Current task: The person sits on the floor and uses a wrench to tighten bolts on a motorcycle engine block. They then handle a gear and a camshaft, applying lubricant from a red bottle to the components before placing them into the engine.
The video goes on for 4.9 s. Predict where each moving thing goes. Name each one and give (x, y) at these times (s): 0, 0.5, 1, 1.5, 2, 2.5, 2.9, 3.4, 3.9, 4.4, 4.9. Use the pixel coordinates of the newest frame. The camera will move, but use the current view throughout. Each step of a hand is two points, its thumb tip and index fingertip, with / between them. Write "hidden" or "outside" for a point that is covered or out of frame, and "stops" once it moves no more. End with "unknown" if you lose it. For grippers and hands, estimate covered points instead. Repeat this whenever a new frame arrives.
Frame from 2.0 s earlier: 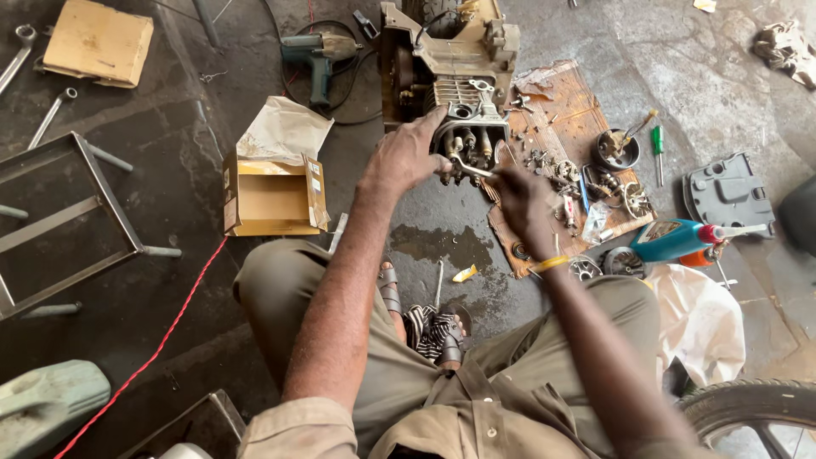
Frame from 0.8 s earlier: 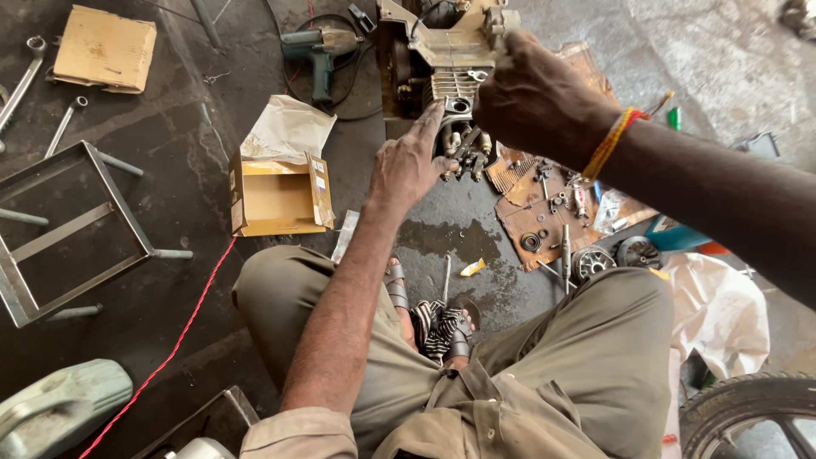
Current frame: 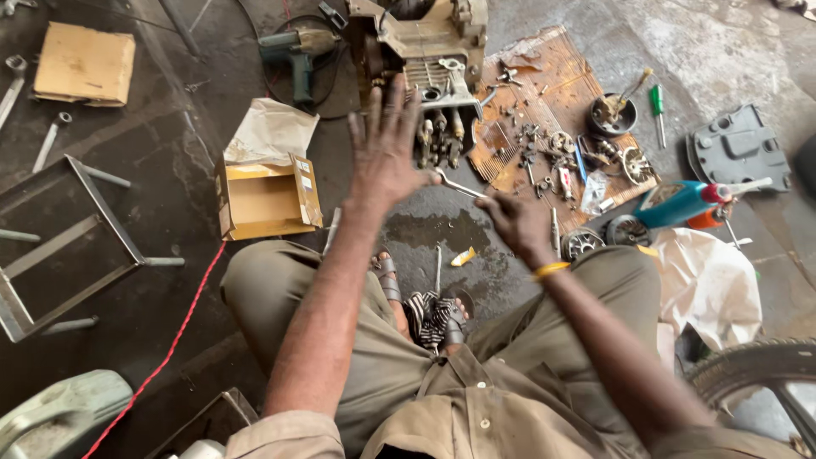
silver offset ring wrench: (477, 194) (485, 150) (489, 168) (495, 186) (505, 173) (506, 167) (502, 186) (451, 232) (475, 201) (497, 185) (503, 218)
left hand: (435, 187)/(410, 94) (458, 182)/(457, 110) (459, 179)/(459, 111) (462, 185)/(459, 117) (457, 178)/(460, 110) (441, 160)/(459, 111) (448, 202)/(441, 124) (450, 195)/(438, 126) (455, 189)/(438, 110) (454, 169)/(447, 111) (448, 193)/(440, 118)
right hand: (479, 200)/(488, 203) (499, 143)/(528, 151) (487, 168)/(499, 176) (493, 189)/(524, 203) (504, 178)/(540, 185) (510, 169)/(549, 181) (506, 186)/(551, 196) (429, 228)/(440, 242) (486, 220)/(470, 206) (495, 188)/(506, 194) (503, 231)/(522, 244)

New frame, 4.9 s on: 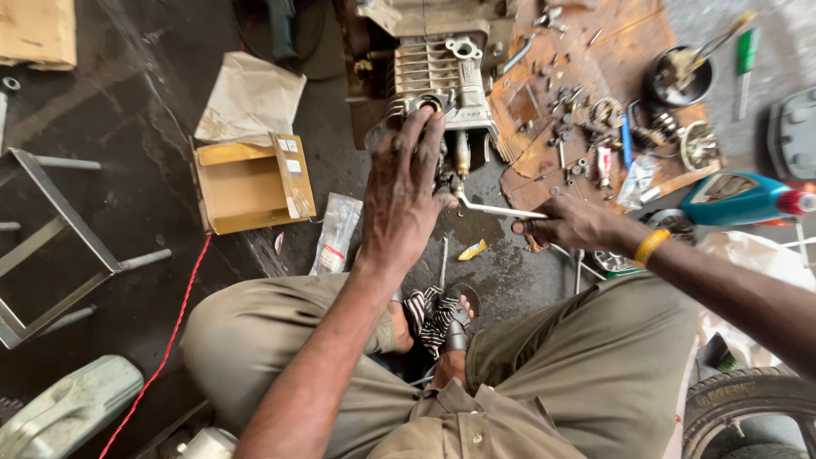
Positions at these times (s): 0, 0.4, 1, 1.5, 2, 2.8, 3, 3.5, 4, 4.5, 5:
silver offset ring wrench: (520, 213) (492, 253) (483, 198) (504, 142) (502, 156) (447, 193) (506, 187) (529, 124) (530, 160) (526, 133) (528, 133)
left hand: (449, 196)/(434, 114) (451, 230)/(426, 143) (459, 205)/(423, 87) (446, 157)/(418, 80) (435, 140)/(416, 88) (426, 156)/(398, 93) (448, 165)/(428, 89) (470, 149)/(467, 111) (480, 158)/(476, 115) (473, 142)/(474, 112) (457, 134)/(454, 131)
right hand: (517, 232)/(540, 244) (486, 262)/(477, 253) (483, 219)/(470, 213) (524, 145)/(542, 156) (524, 162)/(541, 161) (449, 199)/(448, 215) (515, 200)/(519, 209) (567, 121)/(589, 123) (546, 172)/(535, 176) (560, 138)/(628, 148) (548, 134)/(616, 143)

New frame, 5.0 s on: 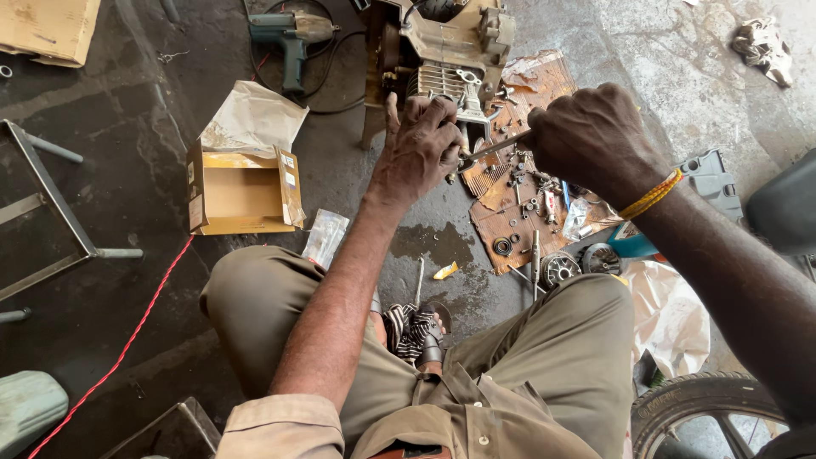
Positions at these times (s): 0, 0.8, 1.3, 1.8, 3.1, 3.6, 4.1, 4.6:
silver offset ring wrench: (507, 142) (509, 148) (465, 190) (462, 172) (464, 185) (456, 151) (458, 151) (461, 216)
left hand: (449, 146)/(447, 144) (463, 156)/(455, 97) (455, 145)/(447, 92) (417, 186)/(395, 127) (423, 178)/(406, 129) (425, 185)/(405, 133) (417, 179)/(406, 132) (414, 191)/(397, 149)
right hand: (522, 142)/(567, 150) (527, 145)/(571, 164) (463, 183)/(455, 213) (471, 175)/(513, 189) (487, 181)/(483, 187) (474, 144)/(494, 157) (479, 150)/(514, 148) (450, 234)/(469, 220)

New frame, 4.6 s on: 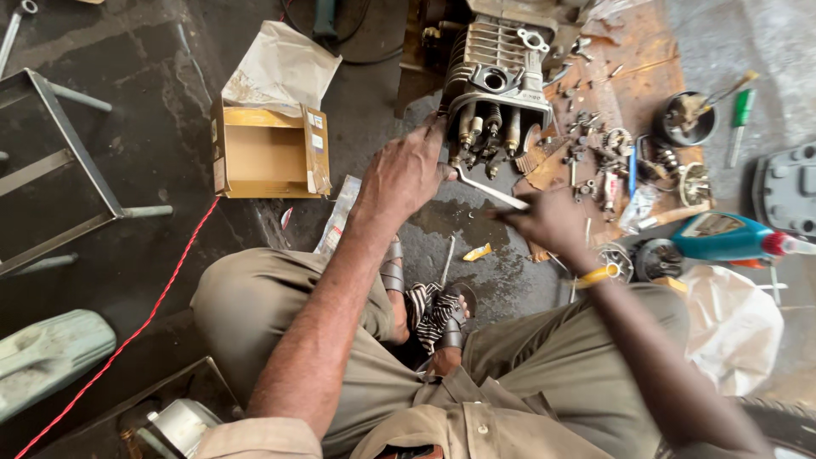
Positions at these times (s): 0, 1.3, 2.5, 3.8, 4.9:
silver offset ring wrench: (505, 198) (518, 160) (488, 228) (549, 163) (520, 214)
left hand: (452, 170)/(438, 119) (449, 126)/(453, 98) (508, 87)/(536, 81) (534, 52)/(549, 36) (506, 72)/(524, 68)
right hand: (490, 219)/(514, 201) (533, 169)/(542, 173) (504, 239)/(507, 238) (557, 172)/(573, 178) (530, 233)/(530, 232)

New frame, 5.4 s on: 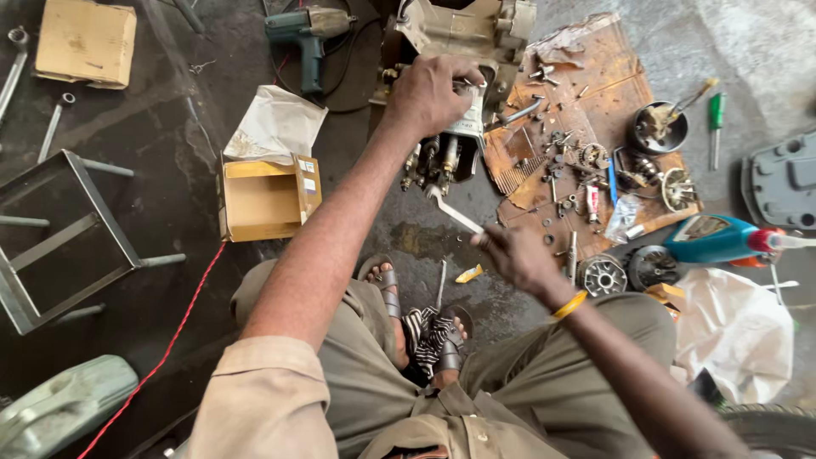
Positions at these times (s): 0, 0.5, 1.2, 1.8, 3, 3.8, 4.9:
silver offset ring wrench: (469, 223) (506, 184) (513, 183) (495, 209) (461, 205) (467, 185) (462, 217)
left hand: (460, 93)/(475, 83) (471, 91)/(484, 76) (478, 92)/(489, 77) (468, 98)/(483, 95) (479, 93)/(488, 84) (474, 87)/(486, 71) (469, 99)/(485, 96)
right hand: (476, 239)/(483, 245) (524, 201)/(550, 205) (532, 193)/(550, 203) (500, 218)/(503, 198) (478, 210)/(501, 223) (478, 198)/(507, 207) (476, 230)/(471, 220)

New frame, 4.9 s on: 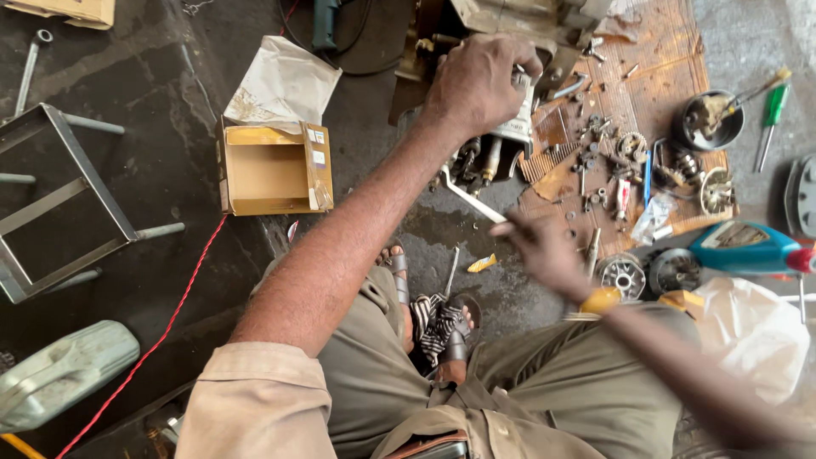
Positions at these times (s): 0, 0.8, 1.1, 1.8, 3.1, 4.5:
silver offset ring wrench: (487, 210) (523, 236) (525, 230) (514, 231) (503, 283) (498, 299)
T-handle socket wrench with orange grip: hidden outside outside outside outside (709, 360)
left hand: (512, 77)/(532, 76) (517, 65)/(526, 43) (511, 66)/(527, 44) (505, 74)/(523, 61) (403, 93)/(392, 79) (530, 278)/(529, 250)
right hand: (501, 226)/(496, 213) (535, 220)/(567, 232) (545, 220)/(561, 228) (504, 236)/(515, 233) (501, 226)/(507, 215) (707, 409)/(708, 388)

